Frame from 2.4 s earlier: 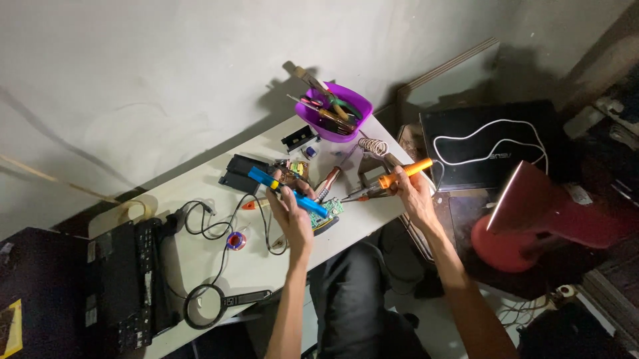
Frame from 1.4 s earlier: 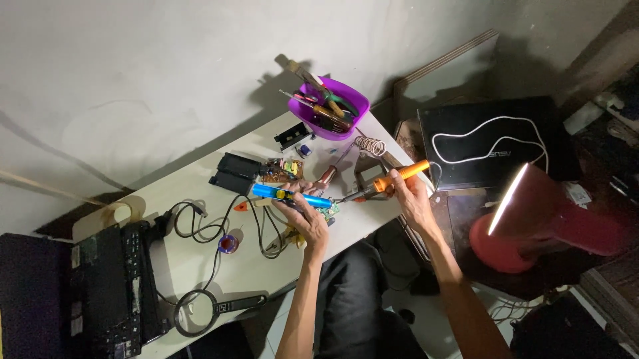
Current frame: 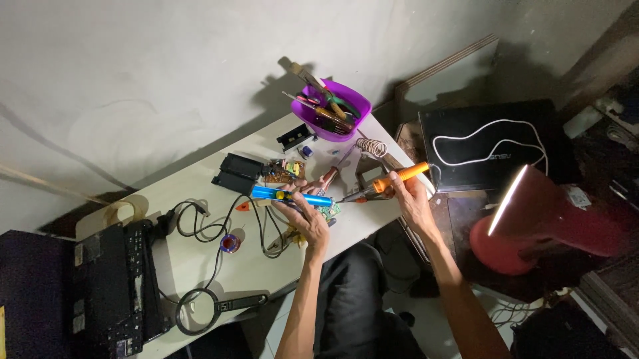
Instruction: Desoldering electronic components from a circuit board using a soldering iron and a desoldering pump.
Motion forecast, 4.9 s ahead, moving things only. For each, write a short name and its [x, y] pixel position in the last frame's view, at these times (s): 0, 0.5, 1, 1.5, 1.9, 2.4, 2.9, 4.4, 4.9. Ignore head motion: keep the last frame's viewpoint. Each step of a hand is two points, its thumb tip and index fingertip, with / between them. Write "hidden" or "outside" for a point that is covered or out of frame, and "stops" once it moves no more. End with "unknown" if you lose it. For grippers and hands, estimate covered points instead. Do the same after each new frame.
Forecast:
blue desoldering pump: [292, 196] [291, 197] [292, 196] [293, 196] [293, 197] [293, 198] [294, 203] [301, 224] [304, 226]
left hand: [296, 193]/[286, 180] [296, 193]/[287, 181] [297, 193]/[288, 181] [299, 190]/[290, 178] [300, 192]/[291, 179] [303, 189]/[294, 177] [299, 203]/[290, 191] [316, 223]/[304, 215] [318, 225]/[310, 217]

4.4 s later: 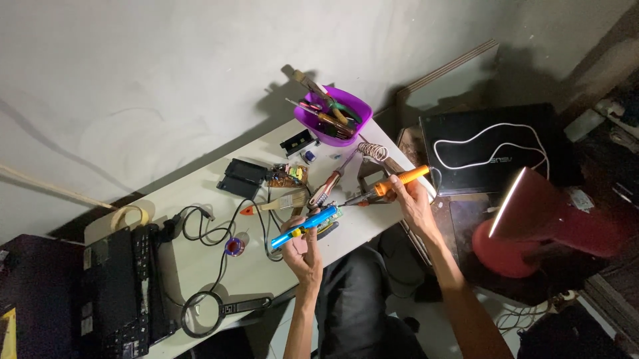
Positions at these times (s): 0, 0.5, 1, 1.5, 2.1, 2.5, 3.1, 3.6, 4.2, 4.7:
blue desoldering pump: [305, 226] [307, 228] [306, 228] [289, 241] [245, 300] [242, 300] [266, 239] [298, 195] stops
left hand: [319, 225]/[307, 217] [321, 227]/[313, 220] [318, 226]/[313, 220] [292, 246]/[287, 235] [207, 284]/[245, 312] [217, 289]/[245, 288] [254, 233]/[255, 225] [298, 187]/[291, 175] [289, 194]/[281, 185] [291, 195]/[283, 186]

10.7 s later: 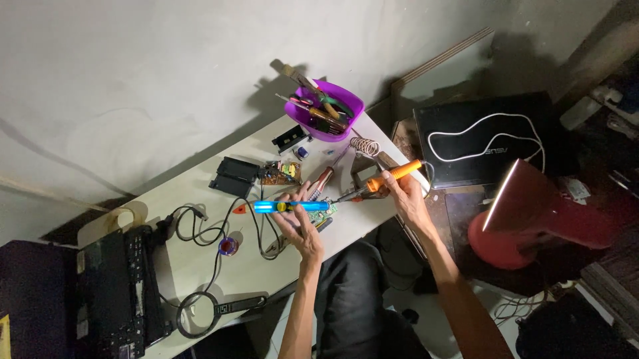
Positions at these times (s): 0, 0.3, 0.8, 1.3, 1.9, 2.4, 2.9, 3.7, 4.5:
blue desoldering pump: [292, 206] [295, 220] [297, 233] [298, 233] [302, 232] [301, 232] [302, 232] [285, 257] [236, 307]
left hand: [299, 201]/[289, 193] [301, 223]/[293, 215] [306, 235]/[296, 229] [307, 234]/[298, 228] [310, 235]/[301, 227] [308, 235]/[300, 228] [311, 235]/[302, 227] [290, 260]/[285, 249] [200, 300]/[240, 304]

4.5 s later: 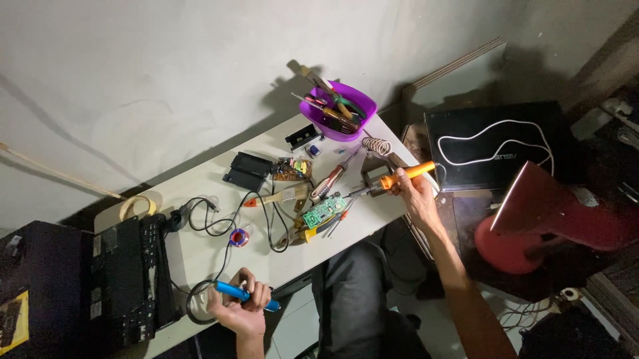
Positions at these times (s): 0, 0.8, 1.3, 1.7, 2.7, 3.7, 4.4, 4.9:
blue desoldering pump: [246, 296] [248, 267] [294, 203] stops
left hand: [212, 287]/[250, 294] [234, 265]/[243, 258] [296, 195]/[289, 185] [305, 200]/[294, 192] stops

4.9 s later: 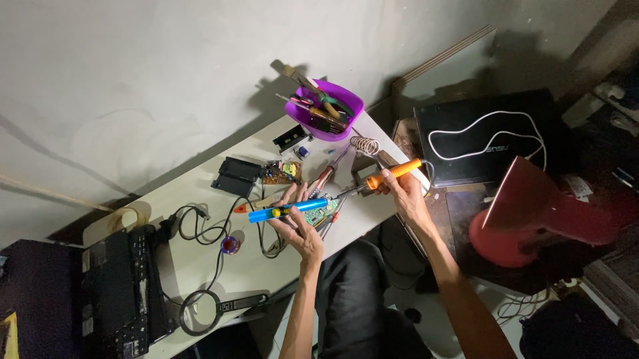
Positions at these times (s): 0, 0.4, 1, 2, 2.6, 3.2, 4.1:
blue desoldering pump: [288, 210] [290, 213] [307, 237] [321, 242] [321, 241] [321, 242] [254, 265]
left hand: [290, 205]/[281, 199] [296, 209]/[284, 202] [317, 236]/[306, 227] [333, 248]/[320, 239] [334, 248]/[322, 238] [335, 248]/[322, 238] [255, 266]/[251, 256]

